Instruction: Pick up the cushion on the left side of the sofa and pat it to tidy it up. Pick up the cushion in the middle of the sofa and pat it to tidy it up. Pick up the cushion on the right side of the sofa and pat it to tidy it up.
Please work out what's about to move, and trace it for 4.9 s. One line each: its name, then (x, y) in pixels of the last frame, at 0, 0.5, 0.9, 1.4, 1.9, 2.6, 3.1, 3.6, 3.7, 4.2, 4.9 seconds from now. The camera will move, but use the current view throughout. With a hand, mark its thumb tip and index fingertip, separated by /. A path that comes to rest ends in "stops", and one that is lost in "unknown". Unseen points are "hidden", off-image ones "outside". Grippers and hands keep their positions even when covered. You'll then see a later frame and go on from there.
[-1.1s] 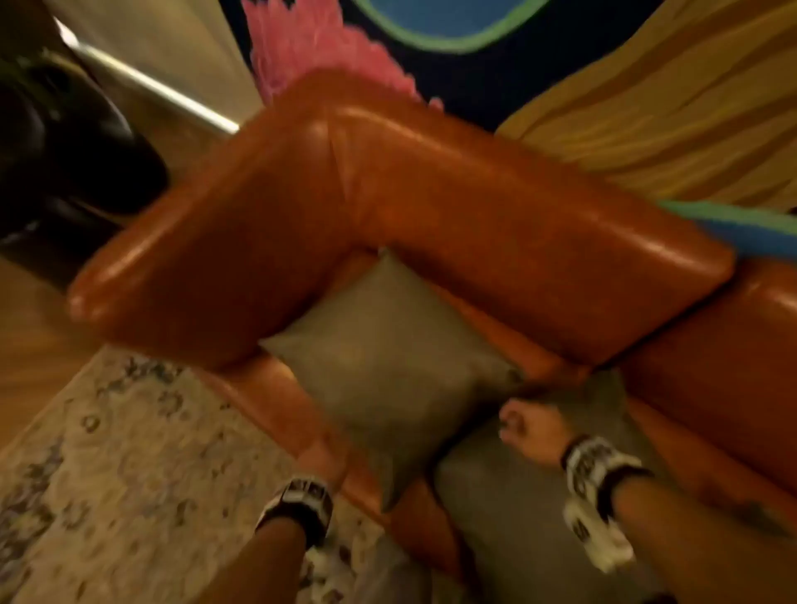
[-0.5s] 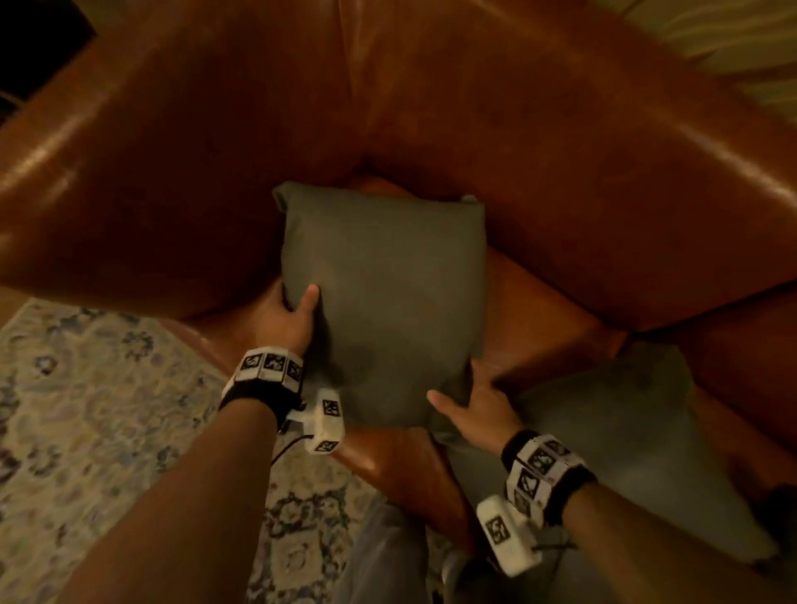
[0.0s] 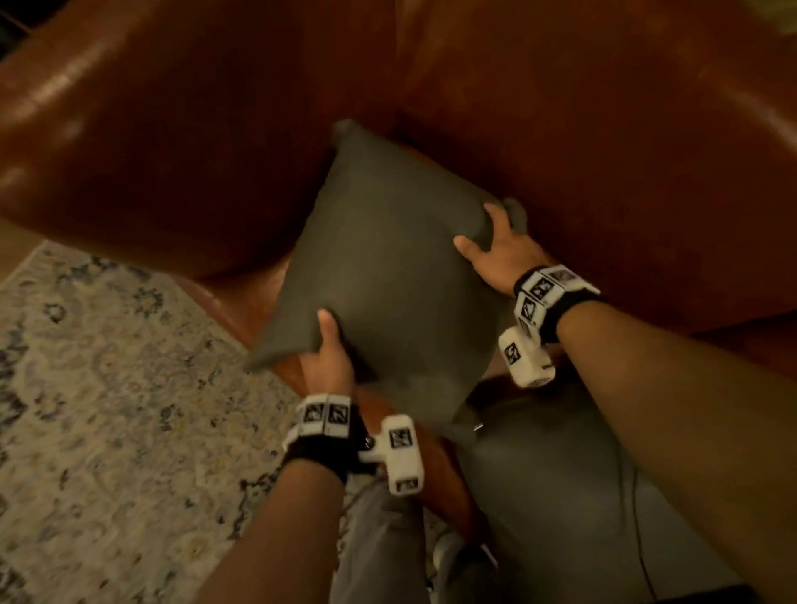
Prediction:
gray-green square cushion: (389, 276) (406, 279) (518, 187) (500, 195) stops
gray-green square cushion: (585, 504) (585, 504) (585, 504) (585, 504) (637, 496) (612, 517) (610, 481) (776, 371) (760, 370) stops
left hand: (325, 304)/(306, 316) (330, 198)/(315, 223) (439, 92)/(425, 118) (422, 225)/(399, 235) (623, 440)/(572, 399) (649, 441)/(622, 400) (621, 404)/(567, 375) (786, 361)/(693, 300) (764, 357)/(680, 308) outside outside
right hand: (457, 239)/(486, 207) (498, 234)/(518, 250) (624, 256)/(663, 266) (660, 344)/(678, 334) (733, 534)/(705, 542) outside (753, 528)/(745, 525) outside outside outside outside

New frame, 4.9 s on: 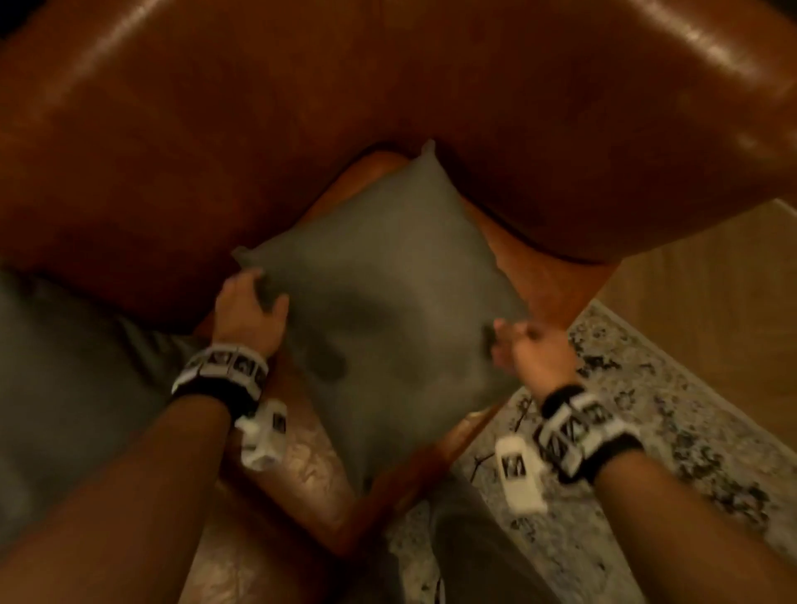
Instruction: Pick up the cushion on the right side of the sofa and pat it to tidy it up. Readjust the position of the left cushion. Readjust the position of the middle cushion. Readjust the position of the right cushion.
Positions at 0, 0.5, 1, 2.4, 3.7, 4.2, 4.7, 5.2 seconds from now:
gray-green square cushion: (62, 392) (62, 392) (62, 392) (62, 392) (41, 450) outside stops
gray-green square cushion: (386, 311) (397, 324) (348, 255) hidden (256, 224) (256, 224) (256, 224) (260, 216)
left hand: (283, 300)/(261, 277) (302, 380)/(293, 398) (213, 301)/(214, 305) outside outside outside outside (160, 371)/(164, 345)
right hand: (493, 315)/(491, 334) (500, 263)/(517, 275) (394, 162)/(421, 140) outside (5, 396)/(74, 340) outside/(44, 364) (55, 410)/(107, 365) (324, 207)/(380, 196)

